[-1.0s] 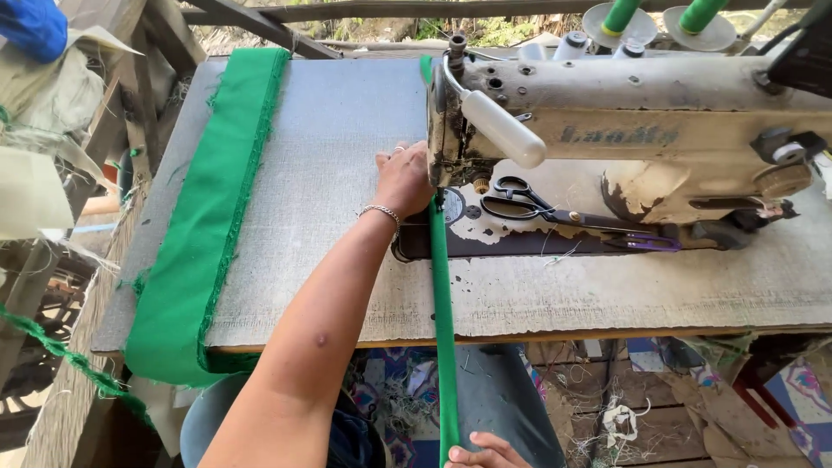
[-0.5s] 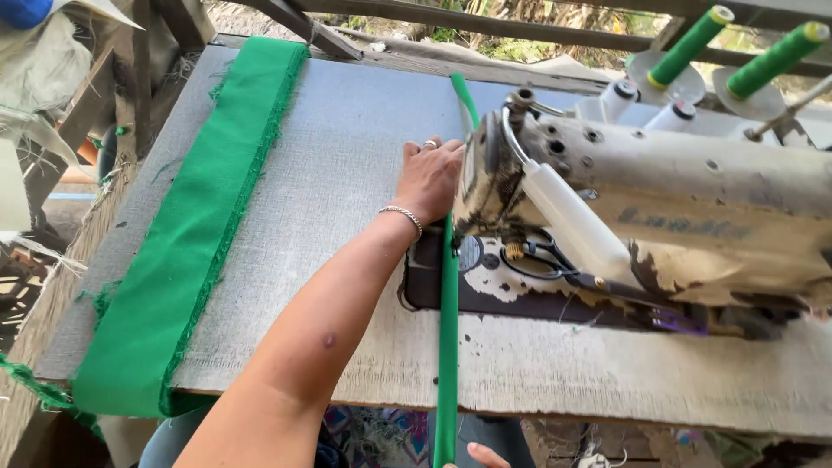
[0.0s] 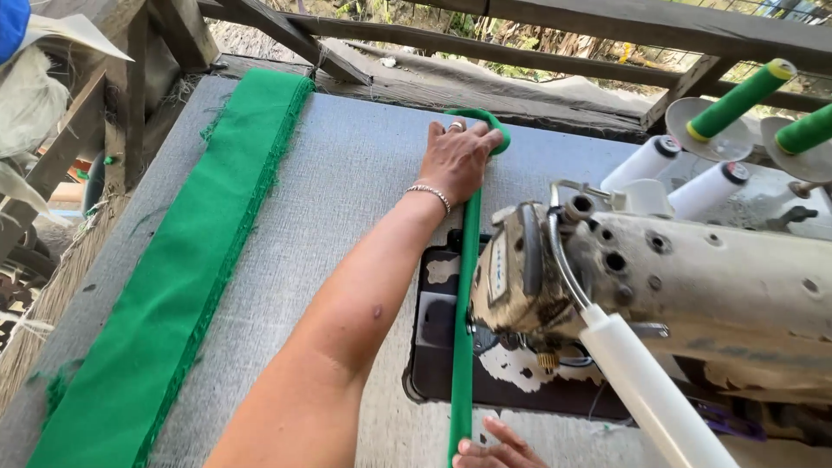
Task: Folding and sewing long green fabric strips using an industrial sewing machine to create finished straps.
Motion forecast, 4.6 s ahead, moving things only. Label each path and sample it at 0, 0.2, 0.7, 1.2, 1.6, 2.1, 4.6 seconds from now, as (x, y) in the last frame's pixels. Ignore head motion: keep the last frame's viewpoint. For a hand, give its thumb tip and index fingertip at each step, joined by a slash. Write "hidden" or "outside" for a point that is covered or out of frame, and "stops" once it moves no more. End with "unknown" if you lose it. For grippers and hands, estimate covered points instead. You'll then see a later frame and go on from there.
narrow folded green fabric strip: (465, 292) (466, 278) (461, 352) (450, 400) (458, 414) (453, 391) (458, 396)
left hand: (474, 147)/(500, 146) (484, 132)/(497, 125) (449, 175)/(433, 191) outside outside outside outside
right hand: outside/(454, 451) (455, 429)/(456, 426) (470, 401)/(458, 388) outside outside outside outside

